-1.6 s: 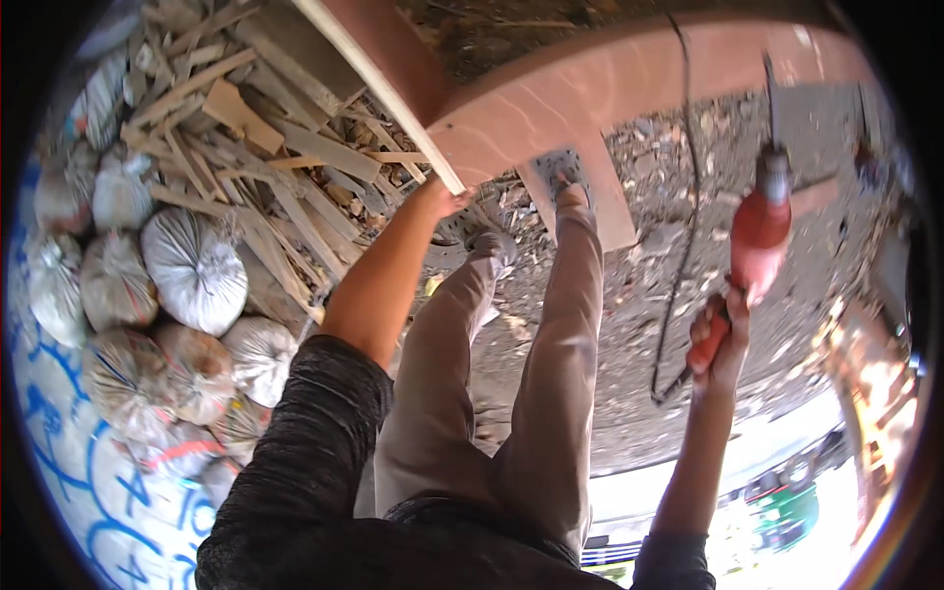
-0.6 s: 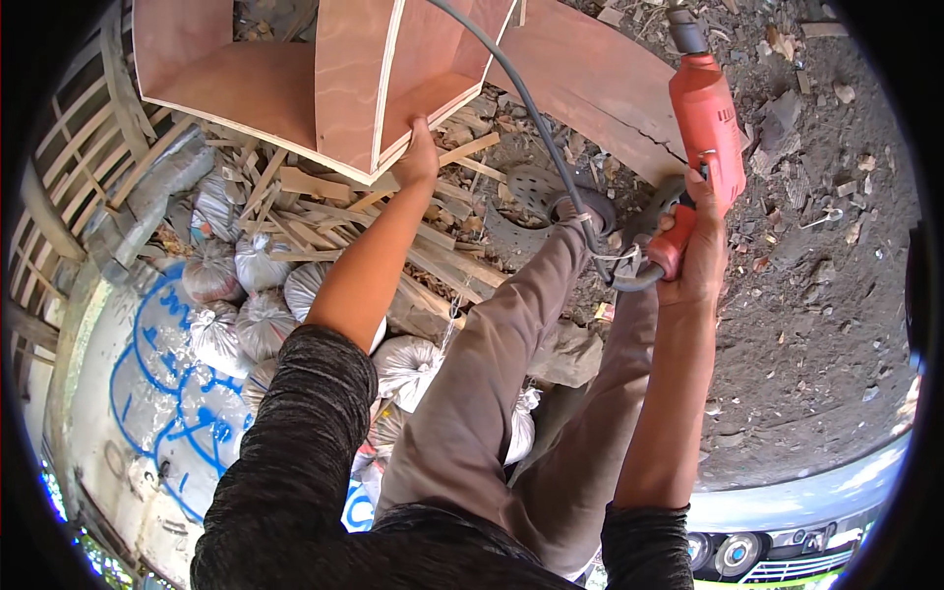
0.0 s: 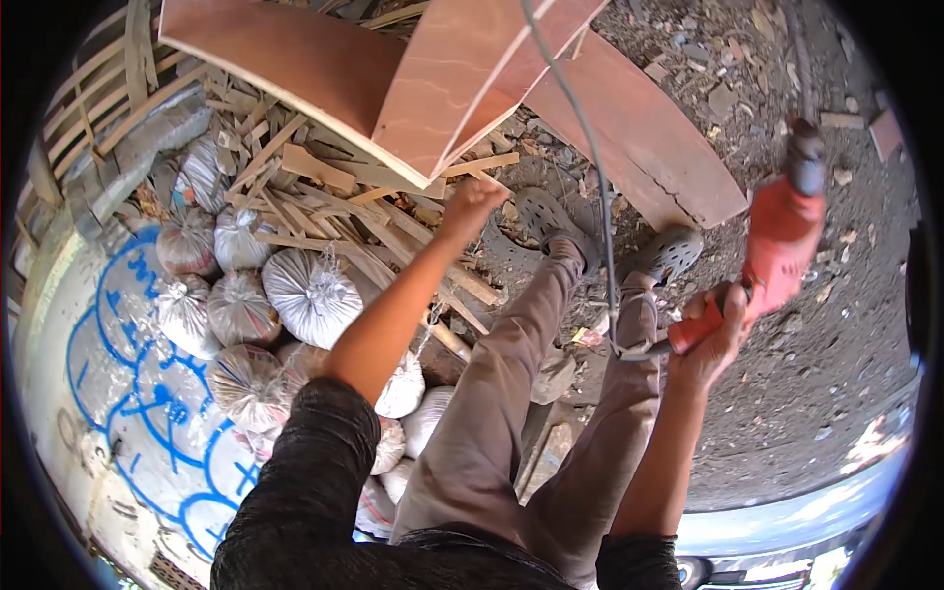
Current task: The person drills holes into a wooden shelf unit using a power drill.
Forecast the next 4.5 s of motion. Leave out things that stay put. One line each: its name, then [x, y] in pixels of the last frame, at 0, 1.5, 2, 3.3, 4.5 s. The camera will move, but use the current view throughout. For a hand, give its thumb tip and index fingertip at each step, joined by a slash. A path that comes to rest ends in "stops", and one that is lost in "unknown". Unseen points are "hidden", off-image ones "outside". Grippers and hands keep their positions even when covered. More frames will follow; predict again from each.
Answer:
orange corded power drill: [779, 248] [280, 92] [261, 136] [249, 178] [273, 167]
left hand: [506, 192]/[497, 193] [528, 382]/[529, 372] [559, 395]/[554, 377] [426, 289]/[439, 275] [435, 264]/[442, 249]
right hand: [736, 289]/[738, 277] [229, 119]/[281, 91] [221, 165]/[255, 140] [209, 230]/[195, 157] [231, 206]/[217, 151]

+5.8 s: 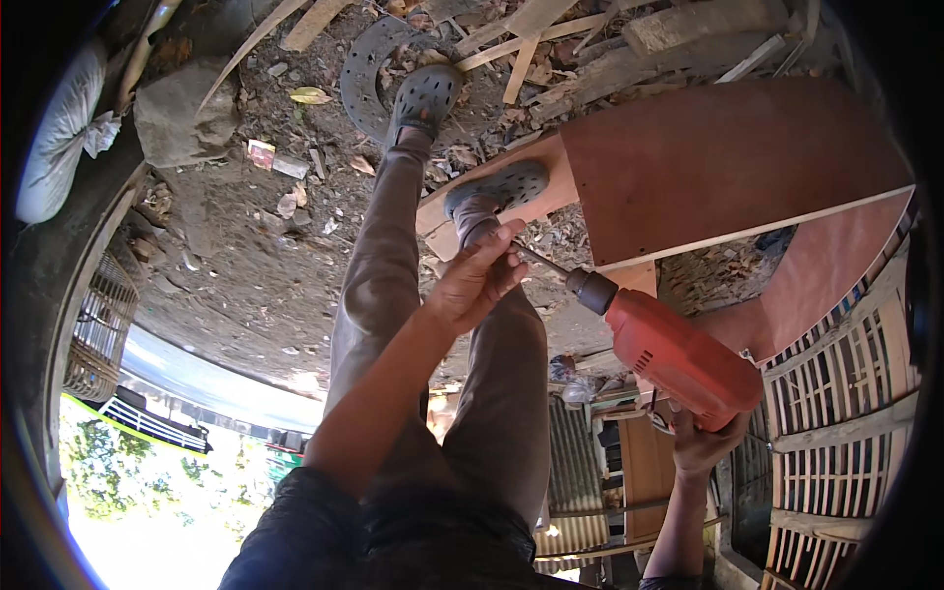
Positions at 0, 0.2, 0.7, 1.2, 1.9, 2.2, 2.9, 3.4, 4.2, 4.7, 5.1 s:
orange corded power drill: [676, 357] [721, 287] [674, 37] [576, 28] [548, 31] [530, 36] [501, 45] stops
left hand: [506, 231]/[518, 233] [548, 191]/[560, 201] [586, 106]/[602, 105] [575, 114]/[586, 106] [581, 113]/[589, 108] [578, 114]/[587, 106] [573, 118]/[580, 110] [571, 112]/[580, 106] [572, 110]/[579, 104] [571, 111]/[580, 105] [517, 109]/[533, 118]
right hand: [678, 406]/[731, 373] [731, 337]/[782, 300] [716, 50]/outside [606, 19]/outside [573, 27]/outside [554, 27]/outside [523, 32]/[504, 13] [529, 32]/[496, 7] [526, 31]/[498, 7] [525, 31]/[498, 10] [526, 33]/[501, 16]

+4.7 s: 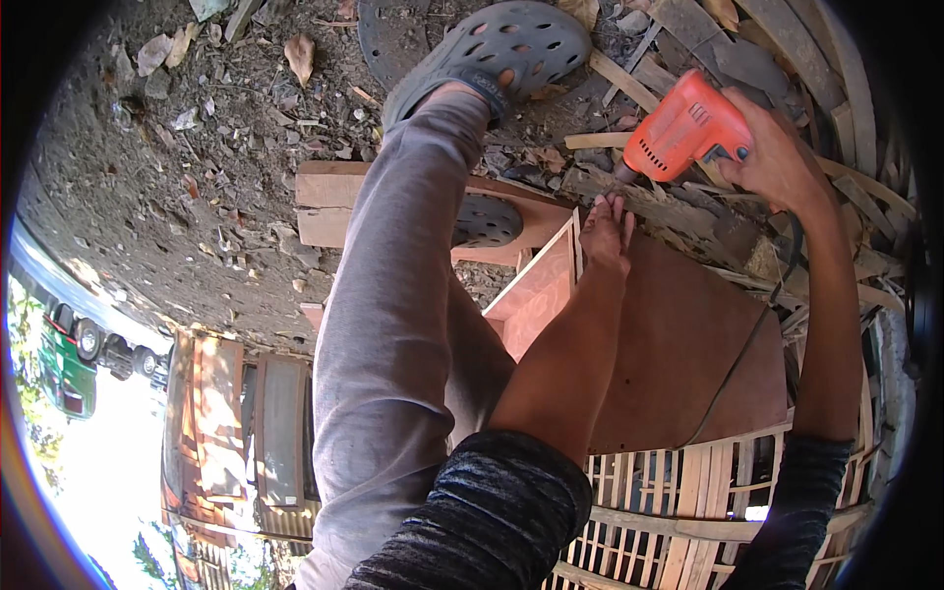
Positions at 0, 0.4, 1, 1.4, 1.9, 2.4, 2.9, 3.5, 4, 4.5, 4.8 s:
orange corded power drill: [684, 128] [680, 125] [687, 124] [683, 131] [678, 140] [678, 149] [673, 146] [674, 152] [670, 147] [667, 136] [670, 138]
left hand: [601, 196]/[609, 194] [563, 152]/[559, 169] [625, 161]/[615, 153] [588, 204]/[591, 196] [593, 203]/[595, 197] [597, 206]/[599, 201] [592, 201]/[595, 196] [590, 200]/[595, 197] [628, 173]/[603, 168] [672, 122]/[664, 129] [676, 128]/[671, 131]
right hand: [734, 162]/[728, 102] [729, 161]/[719, 104] [731, 165]/[723, 114] [721, 157]/[717, 119] [730, 168]/[720, 128] [734, 168]/[730, 124] [730, 165]/[730, 119] [734, 172]/[726, 126] [729, 170]/[722, 144] [722, 163]/[716, 141] [720, 164]/[717, 138]

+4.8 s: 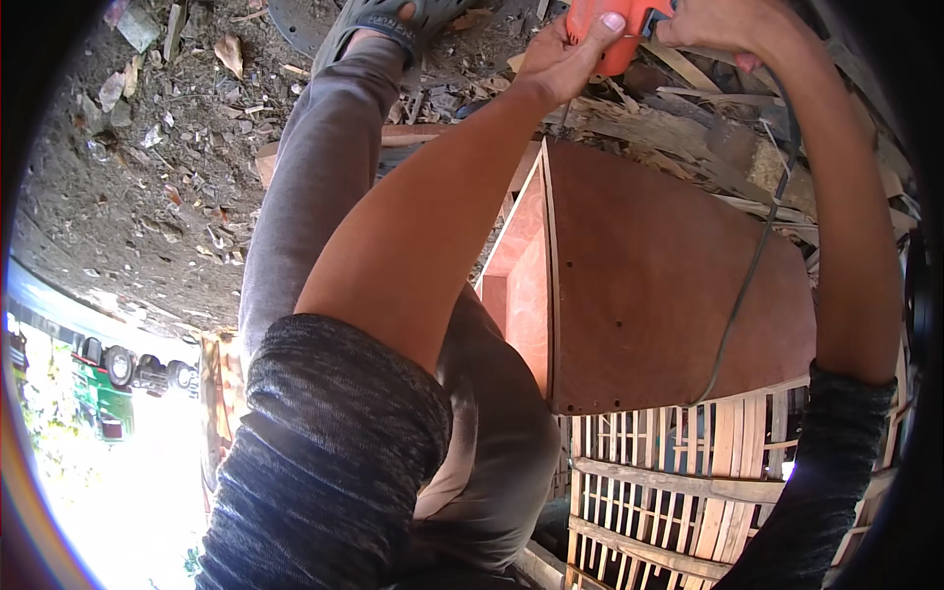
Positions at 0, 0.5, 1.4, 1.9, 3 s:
orange corded power drill: [609, 29] [606, 37] [590, 28] [596, 42] [581, 43]
left hand: [618, 21]/[622, 32] [610, 28]/[616, 37] [595, 46]/[585, 26] [597, 49]/[577, 39] [565, 44]/[570, 40]
right hand: [666, 36]/[656, 11] [665, 47]/[659, 17] [655, 44]/[651, 3] [648, 55]/[643, 6] [628, 59]/[631, 25]

